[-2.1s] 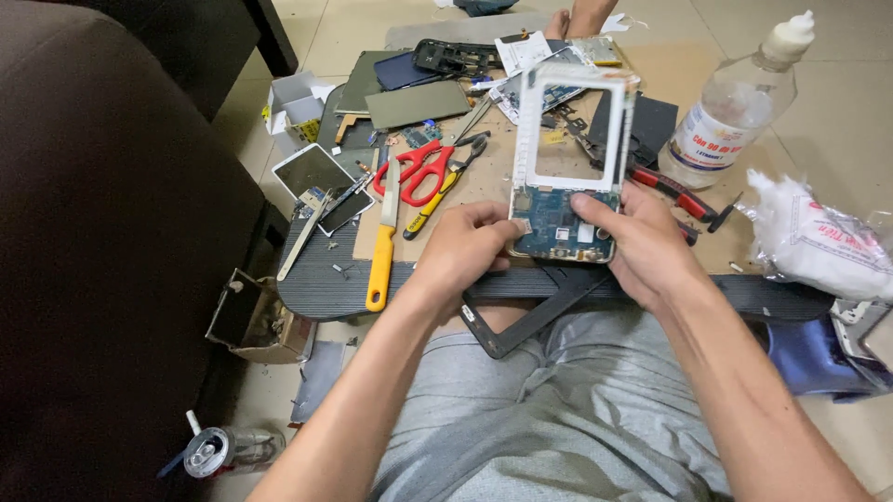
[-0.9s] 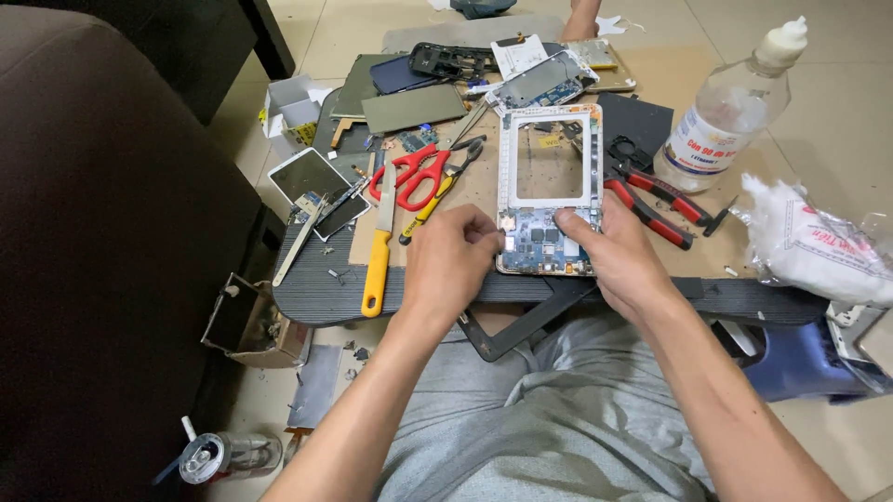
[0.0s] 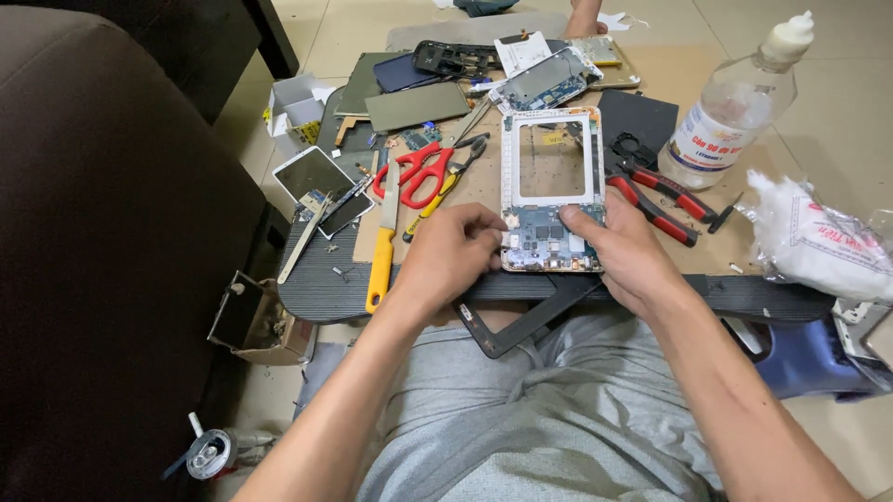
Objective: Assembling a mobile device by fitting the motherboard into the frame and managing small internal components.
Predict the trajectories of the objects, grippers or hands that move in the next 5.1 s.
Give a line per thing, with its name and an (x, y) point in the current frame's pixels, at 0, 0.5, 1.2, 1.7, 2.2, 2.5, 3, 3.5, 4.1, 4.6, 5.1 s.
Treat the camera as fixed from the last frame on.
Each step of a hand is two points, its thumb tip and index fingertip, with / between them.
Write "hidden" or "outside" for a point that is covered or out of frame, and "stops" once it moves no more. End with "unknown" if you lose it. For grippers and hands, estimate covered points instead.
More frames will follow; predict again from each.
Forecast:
left hand: (494, 239)/(502, 233) (495, 243)/(497, 236) (489, 241)/(500, 235) (509, 240)/(497, 244) (495, 235)/(498, 241) (454, 223)/(449, 229) (503, 286)/(500, 276) (496, 246)/(505, 245) (496, 247)/(498, 256) (501, 245)/(500, 259) (508, 247)/(505, 261)
right hand: (563, 210)/(561, 195) (565, 210)/(563, 195) (569, 205)/(566, 197) (565, 208)/(565, 194) (571, 205)/(572, 191) (567, 207)/(571, 188) (560, 204)/(573, 181) (563, 206)/(573, 184) (565, 208)/(564, 194) stops

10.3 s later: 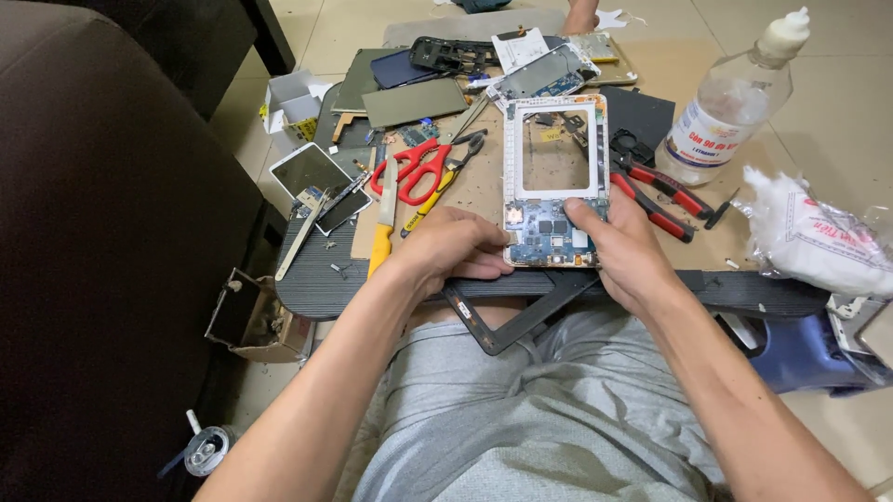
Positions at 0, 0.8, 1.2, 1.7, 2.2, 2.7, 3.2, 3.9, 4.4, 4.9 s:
left hand: (501, 240)/(502, 242) (506, 239)/(508, 248) (507, 241)/(497, 238) (509, 245)/(510, 246) (511, 241)/(512, 243) (488, 230)/(489, 229) (490, 233)/(501, 229) (498, 240)/(501, 252) stops

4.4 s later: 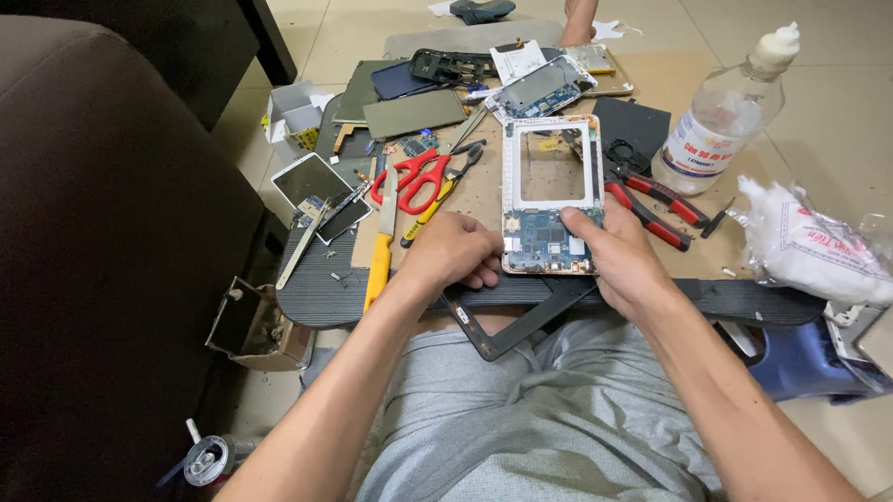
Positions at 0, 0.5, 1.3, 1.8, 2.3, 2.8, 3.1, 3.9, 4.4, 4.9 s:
white tablet frame with blue motherboard: (553, 195) (552, 196) (554, 196) (553, 195) (551, 196) (550, 196) (551, 194) (548, 203) (523, 217) (523, 217)
left hand: (502, 249)/(498, 260) (501, 248)/(497, 258) (489, 237)/(498, 238) (490, 245)/(490, 233) (492, 246)/(496, 246) (492, 252)/(497, 259) (494, 254)/(493, 260) (497, 241)/(504, 242) (500, 245)/(502, 247) (505, 255)/(510, 253)
right hand: (565, 210)/(564, 200) (567, 210)/(564, 200) (569, 209)/(566, 200) (567, 209)/(566, 199) (567, 210)/(564, 203) (560, 210)/(559, 201) (561, 210)/(563, 194) (555, 211)/(592, 202) (536, 229)/(534, 221) (524, 253)/(517, 243)

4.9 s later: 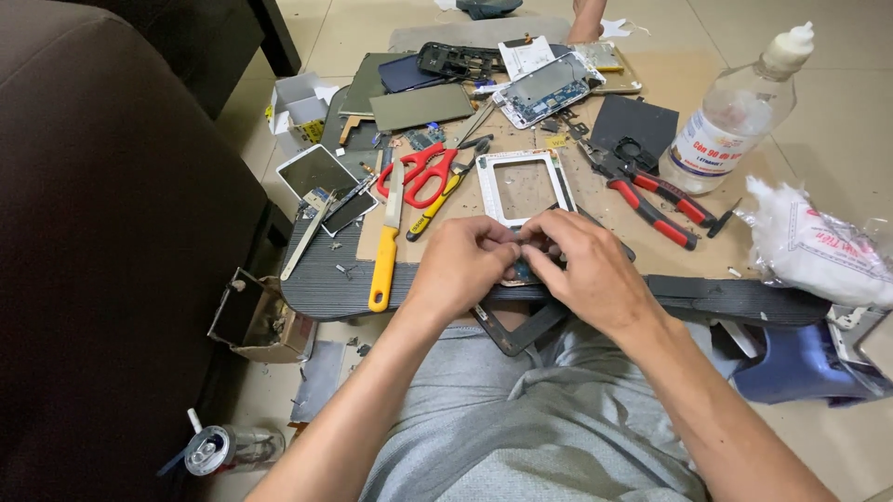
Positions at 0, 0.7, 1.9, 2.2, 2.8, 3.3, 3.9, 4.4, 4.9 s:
white tablet frame with blue motherboard: (532, 216) (532, 216) (532, 216) (532, 216) (533, 218) (535, 219) (535, 217) (543, 210) (561, 186)
left hand: (513, 253)/(517, 251) (511, 253)/(519, 243) (502, 234)/(506, 231) (495, 244)/(494, 236) (484, 266)/(492, 263) (490, 265)/(499, 267) (495, 262)/(495, 264) (498, 255)/(496, 253) (514, 246)/(517, 244)
right hand: (532, 251)/(525, 241) (528, 250)/(534, 254) (522, 244)/(523, 245) (527, 242)/(521, 234) (530, 237)/(589, 215) (533, 243)/(586, 218) (535, 242)/(586, 216) (530, 228)/(574, 209) (571, 202)/(584, 194)

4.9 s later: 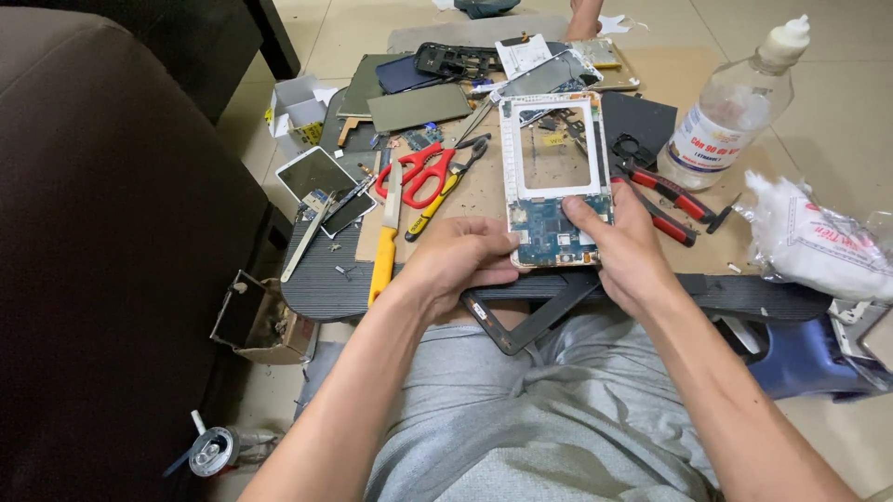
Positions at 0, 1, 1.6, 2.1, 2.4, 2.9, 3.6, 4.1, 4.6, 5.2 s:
metal tweezers: hidden hidden hidden hidden hidden (453, 229) (447, 230) (460, 236) (472, 246) (501, 245)
left hand: (511, 242)/(515, 240) (517, 245)/(513, 249) (513, 237)/(514, 244) (519, 244)/(515, 249) (509, 223)/(506, 236) (448, 246)/(437, 240) (436, 242)/(433, 232) (469, 236)/(474, 219) (430, 240)/(430, 233) (484, 245)/(484, 232)
right hand: (568, 197)/(581, 190) (555, 207)/(575, 192) (555, 205)/(574, 194) (558, 205)/(575, 197) (563, 196)/(583, 195) (576, 205)/(617, 190) (482, 230)/(479, 226) (475, 202)/(486, 230) (524, 217)/(506, 209) (520, 210)/(510, 222)

